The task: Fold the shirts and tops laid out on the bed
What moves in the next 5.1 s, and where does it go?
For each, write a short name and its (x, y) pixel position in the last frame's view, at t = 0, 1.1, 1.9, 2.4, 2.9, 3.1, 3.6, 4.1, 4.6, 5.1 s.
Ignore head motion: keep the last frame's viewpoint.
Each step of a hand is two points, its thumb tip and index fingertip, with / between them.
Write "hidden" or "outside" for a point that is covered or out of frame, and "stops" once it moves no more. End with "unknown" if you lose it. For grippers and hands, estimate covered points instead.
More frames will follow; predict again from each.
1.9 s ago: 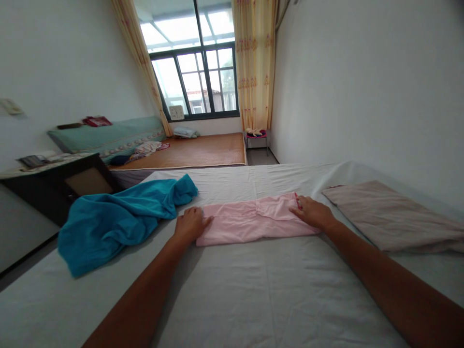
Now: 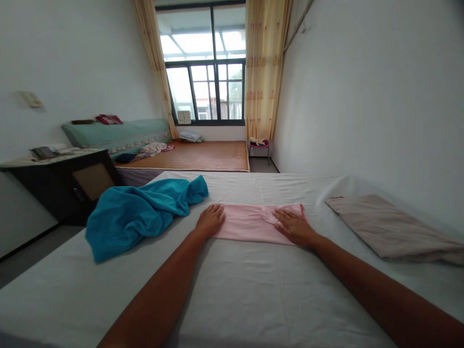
pink shirt with red trim: (251, 223) (259, 225) (254, 223) (256, 222) (254, 224) (257, 224) (275, 224) stops
left hand: (224, 215)/(224, 207) (220, 216)/(222, 208) (222, 216)/(222, 208) (217, 216)/(215, 208) (213, 217)/(206, 221) (214, 215)/(210, 217) (254, 216)/(254, 208) (254, 208)/(254, 210) (258, 223)/(260, 211) (258, 215)/(254, 208)
right hand: (276, 226)/(272, 214) (287, 221)/(285, 210) (281, 224)/(277, 214) (277, 226)/(270, 216) (279, 225)/(274, 217) (293, 215)/(286, 209) (297, 215)/(288, 210) (293, 218)/(285, 215) stops

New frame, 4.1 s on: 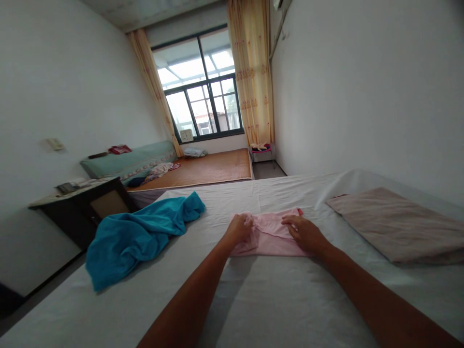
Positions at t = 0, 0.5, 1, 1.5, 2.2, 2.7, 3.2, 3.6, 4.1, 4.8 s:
pink shirt with red trim: (267, 235) (268, 234) (268, 233) (269, 233) (273, 234) (243, 228) (249, 222) (253, 229) stops
left hand: (248, 220)/(250, 221) (253, 235)/(255, 222) (253, 226)/(249, 219) (255, 222)/(253, 224) (241, 228)/(239, 230) (216, 212)/(215, 217) (273, 226)/(272, 219) (243, 225)/(247, 221) (246, 232)/(246, 221) (246, 227)/(242, 217)
right hand: (289, 226)/(281, 224) (292, 225)/(284, 223) (288, 224)/(282, 224) (286, 226)/(281, 227) (298, 215)/(291, 214) (299, 214)/(293, 213) (293, 219)/(286, 220) (274, 220)/(273, 218) (271, 211)/(266, 201) (259, 226)/(255, 215)

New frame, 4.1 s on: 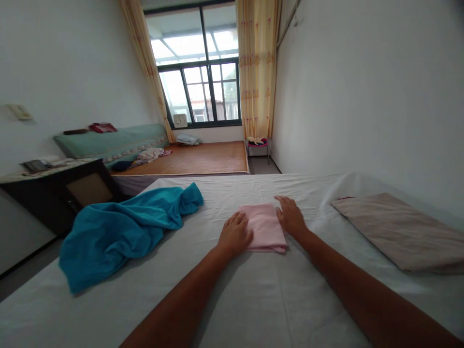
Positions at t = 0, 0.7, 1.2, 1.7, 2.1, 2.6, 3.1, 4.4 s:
pink shirt with red trim: (262, 228) (258, 230) (258, 228) (260, 221) (276, 223) (356, 191) (400, 216) (400, 216)
turquoise shirt: (125, 230) (125, 230) (125, 230) (125, 230) (125, 230) (125, 230) (125, 230) (185, 248)
left hand: (251, 229)/(250, 218) (250, 224)/(245, 213) (251, 225)/(247, 206) (251, 220)/(238, 194) (236, 220)/(238, 211) (237, 226)/(244, 222) (242, 228)/(249, 223) (274, 244)/(280, 236)
right hand: (277, 209)/(272, 198) (264, 225)/(259, 212) (268, 220)/(269, 208) (269, 215)/(264, 203) (278, 215)/(276, 211) (363, 185)/(355, 179) (327, 209)/(321, 204) (283, 226)/(277, 213)

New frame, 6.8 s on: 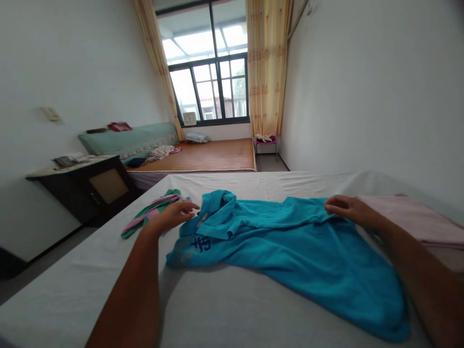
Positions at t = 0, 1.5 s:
turquoise shirt: (286, 242) (272, 218)
right hand: (326, 209)/(324, 208) (304, 172)/(306, 167)

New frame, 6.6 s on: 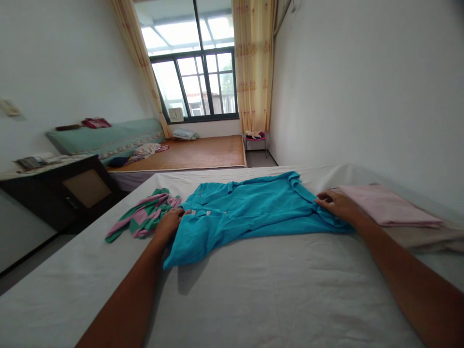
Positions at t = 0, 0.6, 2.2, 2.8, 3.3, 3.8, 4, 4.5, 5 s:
turquoise shirt: (254, 210) (255, 211) (252, 237) (256, 228) (260, 226) (259, 224) (261, 225) (254, 228) (263, 231)
left hand: (190, 214)/(187, 219) (180, 208)/(181, 211) (140, 250)/(143, 244) (175, 234)/(181, 226) (177, 231)/(178, 216) unknown
right hand: (316, 202)/(318, 200) (329, 190)/(328, 196) (350, 241)/(336, 241) (306, 200)/(306, 199) (324, 206)/(323, 195) (330, 227)/(327, 224) (332, 221)/(330, 215) (339, 253)/(321, 253) (306, 191)/(301, 190)

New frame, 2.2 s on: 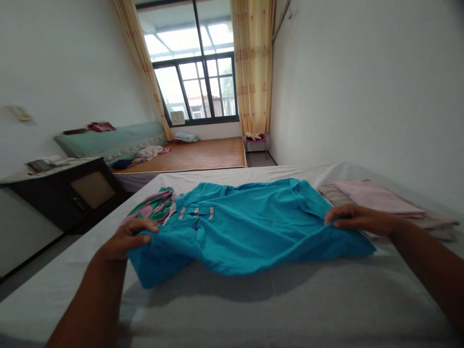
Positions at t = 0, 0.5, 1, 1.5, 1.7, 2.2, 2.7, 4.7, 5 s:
turquoise shirt: (250, 224) (254, 220) (258, 219) (258, 218) (259, 217) (253, 219) (261, 223) stops
left hand: (153, 235)/(154, 232) (182, 224)/(186, 218) (182, 222)/(183, 210) unknown
right hand: (336, 226)/(326, 228) (301, 195)/(302, 194) (318, 200)/(317, 190) (322, 218)/(320, 216) (324, 212)/(323, 207) (330, 240)/(314, 241) (301, 186)/(297, 186) unknown

